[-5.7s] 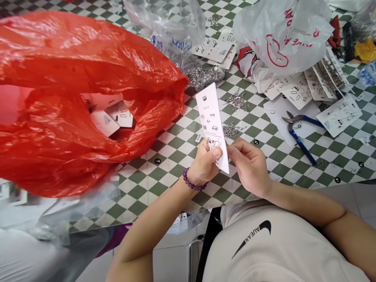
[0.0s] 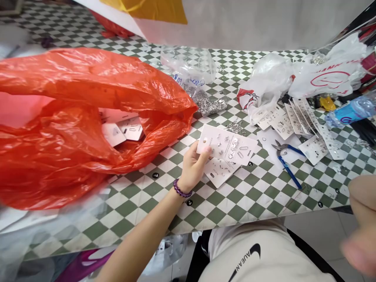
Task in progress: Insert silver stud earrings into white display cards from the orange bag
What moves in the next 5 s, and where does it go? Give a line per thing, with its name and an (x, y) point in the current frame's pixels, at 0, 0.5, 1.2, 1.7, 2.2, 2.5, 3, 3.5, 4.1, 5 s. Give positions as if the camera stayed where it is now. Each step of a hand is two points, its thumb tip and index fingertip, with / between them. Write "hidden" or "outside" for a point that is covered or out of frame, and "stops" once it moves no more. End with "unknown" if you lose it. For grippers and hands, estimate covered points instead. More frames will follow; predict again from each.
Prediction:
white earring display card: (227, 146) (228, 148) (222, 151) (218, 149) (214, 147) (214, 147) (214, 146) (215, 146) (216, 148) (218, 151)
left hand: (211, 146)/(211, 147) (214, 148)/(215, 148) (209, 144)/(206, 152) (208, 142)/(204, 152) (206, 143)/(200, 154) (205, 144)/(202, 153) (204, 143)/(203, 152) (205, 145)/(205, 151) (209, 146)/(207, 152) (213, 148)/(209, 156)

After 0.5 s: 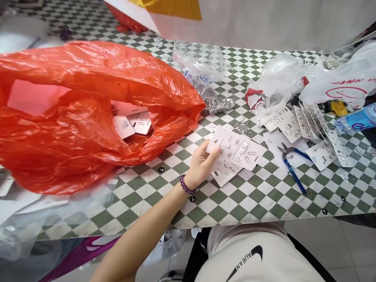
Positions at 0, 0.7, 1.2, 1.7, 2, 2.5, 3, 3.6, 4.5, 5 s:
white earring display card: (235, 147) (228, 150) (224, 148) (221, 145) (221, 145) (221, 145) (222, 145) (223, 147) (225, 150) (225, 150)
left hand: (220, 147)/(221, 146) (216, 142)/(212, 151) (214, 140)/(210, 149) (212, 141)/(206, 152) (211, 141)/(208, 150) (211, 141)/(209, 150) (212, 143)/(211, 149) (216, 144)/(213, 150) (220, 147)/(214, 155) (215, 144)/(210, 154)

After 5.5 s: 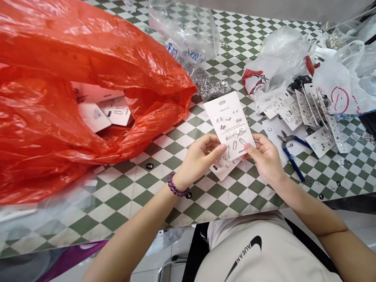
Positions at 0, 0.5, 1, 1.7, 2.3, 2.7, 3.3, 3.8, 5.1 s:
white earring display card: (229, 125) (216, 120) (180, 99) (185, 100) (180, 100) (179, 101) (168, 94) (169, 94) (172, 96)
clump of small silver earring pieces: hidden hidden hidden hidden (209, 71) (210, 57) (212, 118) stops
left hand: (228, 145)/(222, 145) (219, 139)/(218, 139) (191, 122)/(193, 122) (192, 121)/(192, 125) (190, 121)/(191, 124) (189, 118)/(189, 122) (180, 112)/(183, 115) (180, 111)/(184, 114) (184, 114)/(185, 117)
right hand: (244, 144)/(244, 139) (238, 159)/(234, 146) (233, 101)/(228, 103) (210, 94)/(211, 88) (210, 79)/(206, 74) (203, 69)/(202, 63) (214, 115)/(206, 114) (217, 116)/(211, 117) (224, 118)/(221, 120)

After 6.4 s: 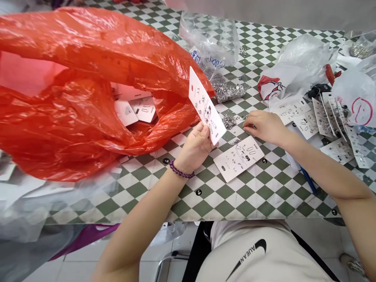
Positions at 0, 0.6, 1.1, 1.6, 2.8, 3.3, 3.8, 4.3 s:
white earring display card: (206, 106) (193, 131) (192, 133) (193, 140) (194, 131) (196, 134) (207, 136) (209, 151)
left hand: (214, 127)/(211, 129) (218, 145)/(208, 152) (220, 145)/(208, 153) (224, 151)/(212, 154) (218, 153)/(208, 156) (213, 177)/(210, 155) (227, 159)/(216, 157) (224, 175)/(223, 157)
right hand: (246, 127)/(245, 130) (224, 150)/(221, 152) (222, 150)/(218, 154) (222, 154)/(222, 158) (223, 157)/(223, 158) (224, 158)/(223, 159) (225, 155)/(225, 158) (227, 164)/(231, 165)

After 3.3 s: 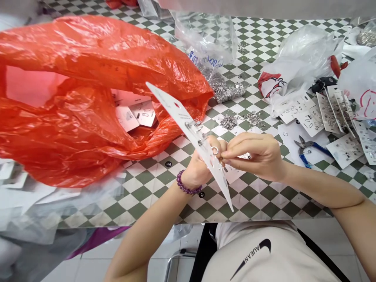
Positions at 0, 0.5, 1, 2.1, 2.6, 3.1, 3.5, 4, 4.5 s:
white earring display card: (194, 139) (206, 139) (209, 155) (214, 107) (217, 118) (203, 109) (195, 105) (201, 107) (203, 110)
left hand: (212, 184)/(210, 159) (228, 162)/(217, 160) (225, 180)/(224, 159) (204, 122)/(205, 119) (226, 135)/(215, 126) (206, 122)/(203, 115) (197, 118)/(196, 111) (202, 120)/(200, 112) (204, 122)/(202, 114)
right hand: (225, 162)/(223, 163) (225, 159)/(226, 161) (228, 167)/(233, 168) (239, 118)/(240, 122) (233, 127)/(235, 129) (245, 122)/(241, 124) (236, 124)/(233, 123) (237, 117)/(236, 120) (239, 118)/(236, 119)

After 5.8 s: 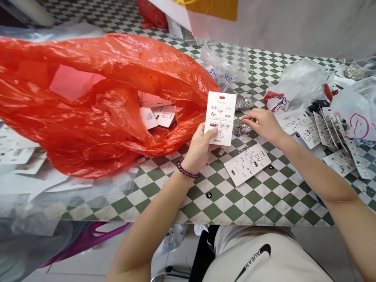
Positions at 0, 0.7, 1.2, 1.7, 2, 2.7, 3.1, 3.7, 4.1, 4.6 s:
white earring display card: (220, 118) (223, 116) (222, 117) (224, 119) (222, 120) (221, 120) (222, 121) (214, 122) (217, 128) (225, 130)
left hand: (219, 127)/(217, 121) (225, 129)/(214, 126) (224, 129)/(215, 127) (234, 138)/(221, 126) (233, 138)/(226, 131) (230, 135)/(225, 130) (232, 139)/(228, 132) (229, 144)/(220, 147) (235, 148)/(224, 149) (240, 150)/(232, 151)
right hand: (242, 120)/(242, 124) (233, 130)/(234, 133) (231, 132)/(233, 134) (229, 133)/(238, 139) (232, 133)/(238, 140) (241, 137)/(241, 139) (241, 139)/(240, 140) (238, 144)/(235, 146) (238, 145)/(235, 148) (242, 147)/(235, 148)

